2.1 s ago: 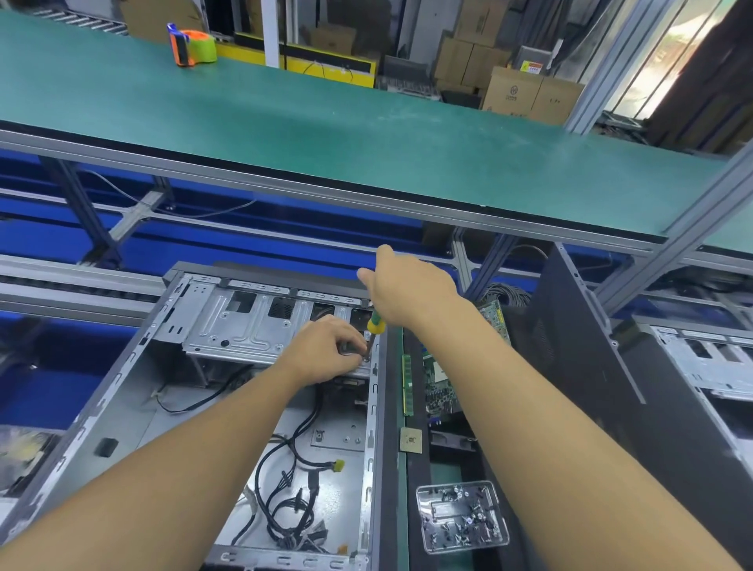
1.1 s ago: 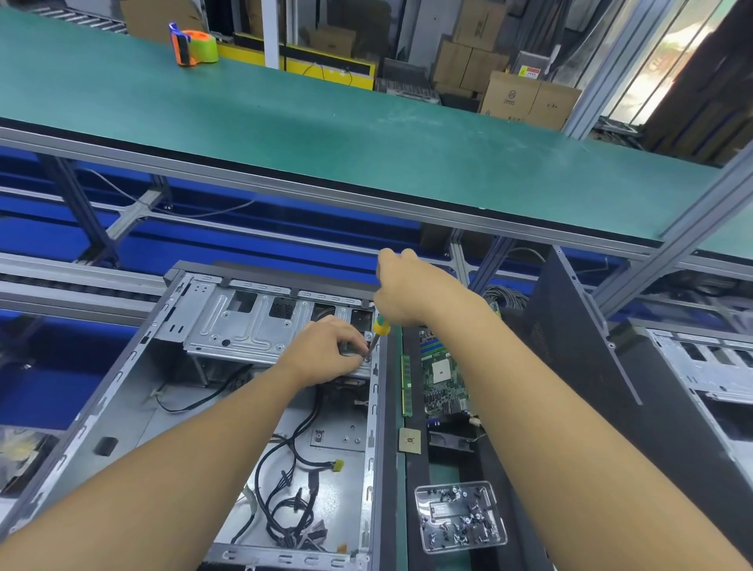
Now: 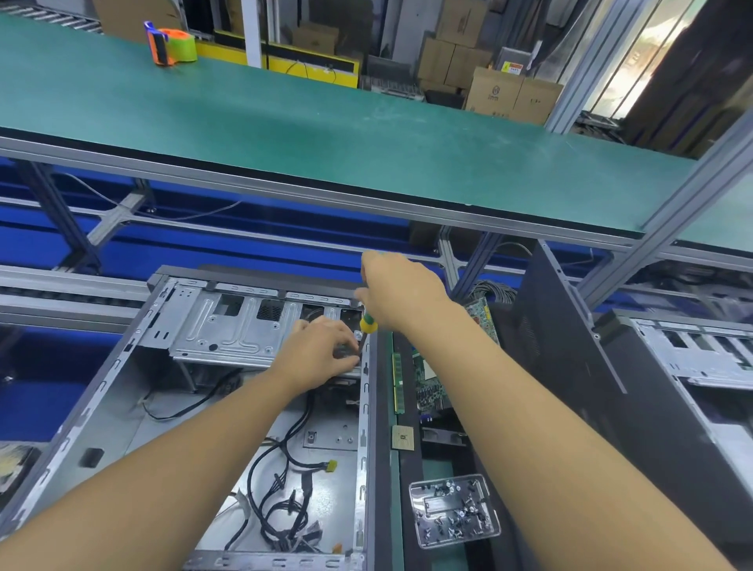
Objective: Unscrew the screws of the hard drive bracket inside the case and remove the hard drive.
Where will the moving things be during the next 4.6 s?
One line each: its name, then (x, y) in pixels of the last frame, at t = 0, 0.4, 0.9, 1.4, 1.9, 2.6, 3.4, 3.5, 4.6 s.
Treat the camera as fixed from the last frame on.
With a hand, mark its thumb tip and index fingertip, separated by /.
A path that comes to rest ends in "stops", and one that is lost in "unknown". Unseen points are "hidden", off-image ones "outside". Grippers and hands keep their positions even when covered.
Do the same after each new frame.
green and yellow screwdriver: (368, 321) (413, 305) (515, 377) (481, 323) (311, 310) (301, 312) (294, 314) (291, 315) (288, 318)
left hand: (358, 358)/(357, 357) (372, 348)/(374, 347) (453, 486)/(452, 485) (417, 362)/(424, 361) (272, 352)/(287, 349) (286, 350)/(295, 347) (288, 353)/(295, 346) stops
right hand: (360, 286)/(373, 274) (428, 267)/(430, 259) (529, 342)/(534, 335) (480, 299)/(500, 294) (305, 276)/(316, 272) (295, 278)/(307, 275) (284, 281)/(301, 274) (285, 293)/(289, 283) (283, 292)/(278, 287)

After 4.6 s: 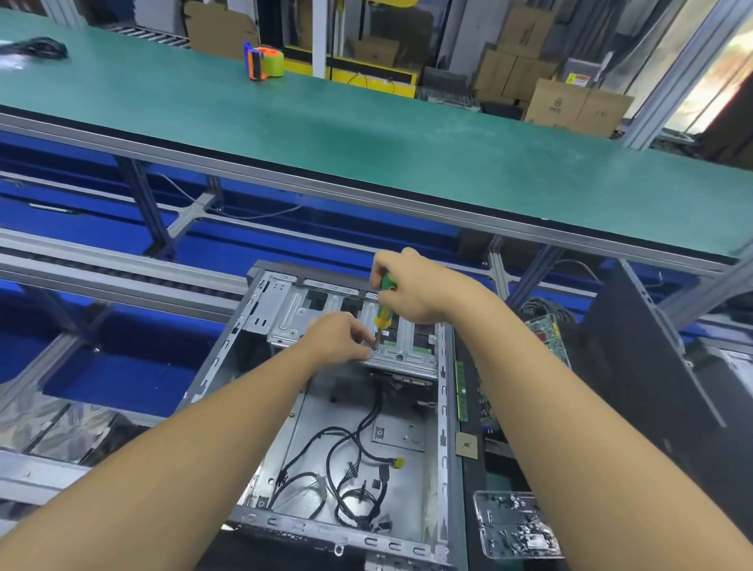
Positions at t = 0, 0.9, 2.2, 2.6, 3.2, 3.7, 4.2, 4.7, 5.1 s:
left hand: (372, 352)/(374, 345) (378, 352)/(378, 349) (365, 354)/(377, 349) (365, 355)/(377, 349) (365, 354)/(375, 351) (366, 354)/(377, 349) (365, 345)/(367, 353) (387, 357)/(381, 363) (384, 362)/(377, 361)
right hand: (382, 292)/(377, 287) (393, 270)/(405, 273) (385, 296)/(378, 283) (390, 295)/(372, 285) (369, 282)/(384, 272) (376, 265)/(397, 255) (377, 263)/(386, 250) (378, 264)/(392, 250) (380, 269)/(400, 263)

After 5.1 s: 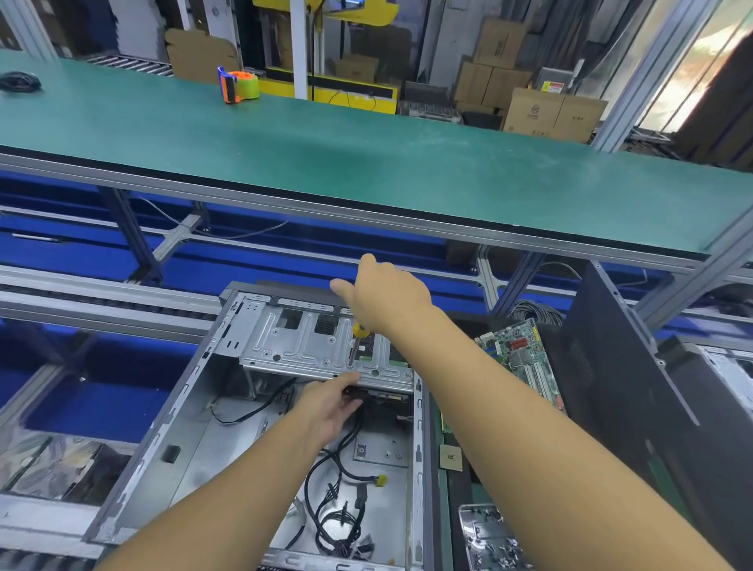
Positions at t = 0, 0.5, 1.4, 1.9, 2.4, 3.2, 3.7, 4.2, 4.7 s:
green and yellow screwdriver: (361, 330) (355, 328) (435, 320) (538, 370) (542, 388) (432, 310) stops
left hand: (361, 377)/(354, 377) (361, 376)/(351, 377) (413, 382)/(408, 356) (492, 463)/(497, 473) (488, 435)/(511, 458) (363, 392)/(378, 401) (376, 377)/(372, 387) (373, 376)/(374, 375) (374, 376)/(373, 377)
right hand: (345, 286)/(367, 279) (342, 287)/(354, 282) (443, 276)/(445, 277) (550, 327)/(553, 327) (553, 343)/(561, 340) (432, 273)/(446, 279) (429, 277)/(444, 282) stops

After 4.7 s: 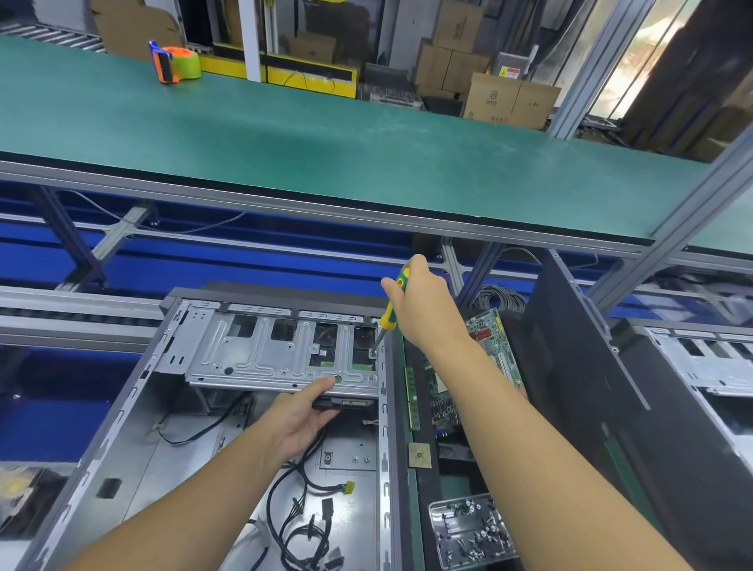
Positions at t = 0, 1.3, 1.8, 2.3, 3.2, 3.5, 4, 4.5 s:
right hand: (387, 277)/(403, 278) (374, 268)/(408, 289) (370, 271)/(392, 285) (373, 293)/(389, 287) (373, 295)/(369, 279) (393, 278)/(388, 276) (388, 282)/(390, 273) (391, 292)/(390, 279)

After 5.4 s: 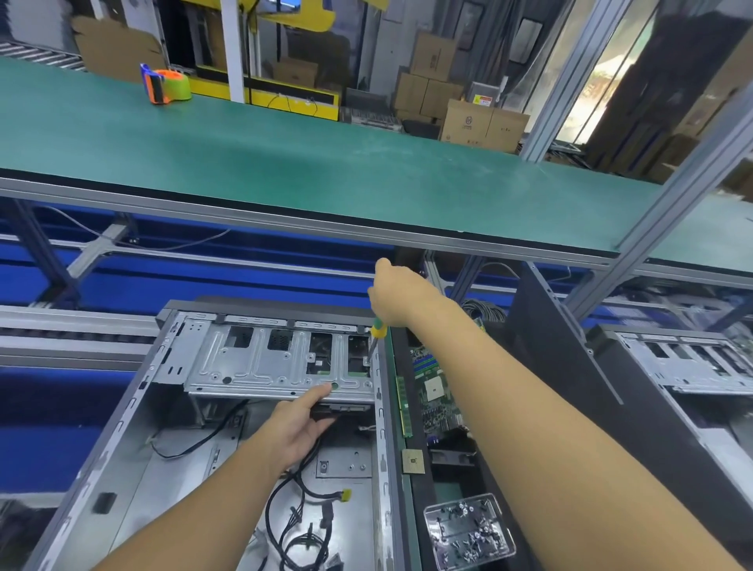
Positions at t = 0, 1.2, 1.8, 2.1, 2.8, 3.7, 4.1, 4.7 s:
green and yellow screwdriver: (379, 328) (375, 325) (378, 326) (378, 330) (377, 327) (383, 319) (393, 317) (512, 389)
left hand: (334, 386)/(337, 389) (333, 387)/(336, 389) (333, 387)/(336, 389) (333, 387)/(335, 390) (333, 387)/(337, 390) (345, 354)/(348, 344) (379, 359)/(375, 357) (474, 505)/(480, 506)
right hand: (380, 291)/(384, 287) (366, 304)/(375, 279) (373, 285)/(386, 285) (372, 308)/(380, 294) (381, 297)/(379, 291) (384, 300)/(376, 291) (397, 298)/(392, 287) (514, 362)/(524, 357)

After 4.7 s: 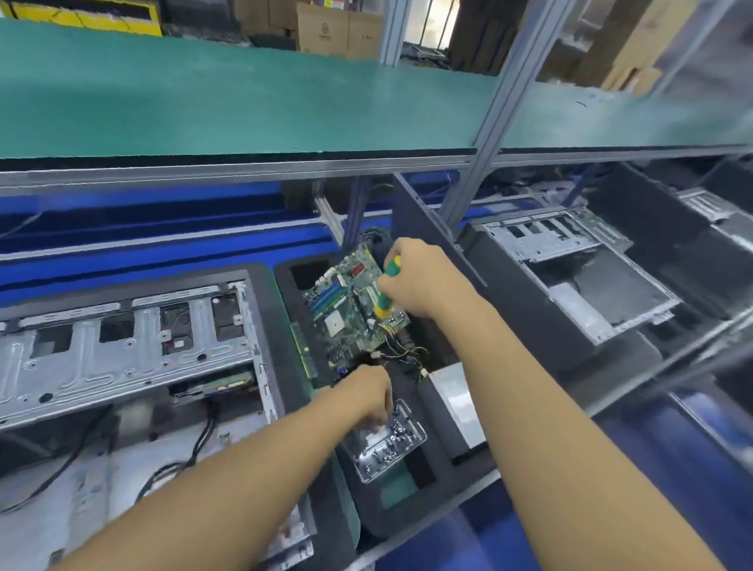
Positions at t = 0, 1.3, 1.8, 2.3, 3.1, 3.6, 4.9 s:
green and yellow screwdriver: (385, 303) (226, 319) (247, 318) (238, 328) (429, 349) (505, 380) (361, 379)
hard drive: (215, 385) (213, 386) (214, 395) (189, 454) (380, 348) (477, 396) (472, 401)
open computer case: (118, 447) (118, 447) (118, 447) (118, 447) (118, 447) (118, 447) (94, 467)
left hand: (379, 417)/(386, 415) (198, 388)/(202, 392) (209, 402)/(215, 389) (167, 496)/(178, 458) (379, 381)/(348, 341) (459, 411)/(460, 388) (269, 370)/(270, 355)
right hand: (380, 275)/(390, 268) (231, 342)/(225, 339) (235, 347)/(241, 342) (228, 355)/(223, 345) (401, 351)/(403, 356) (494, 397)/(500, 392) (343, 388)/(349, 391)

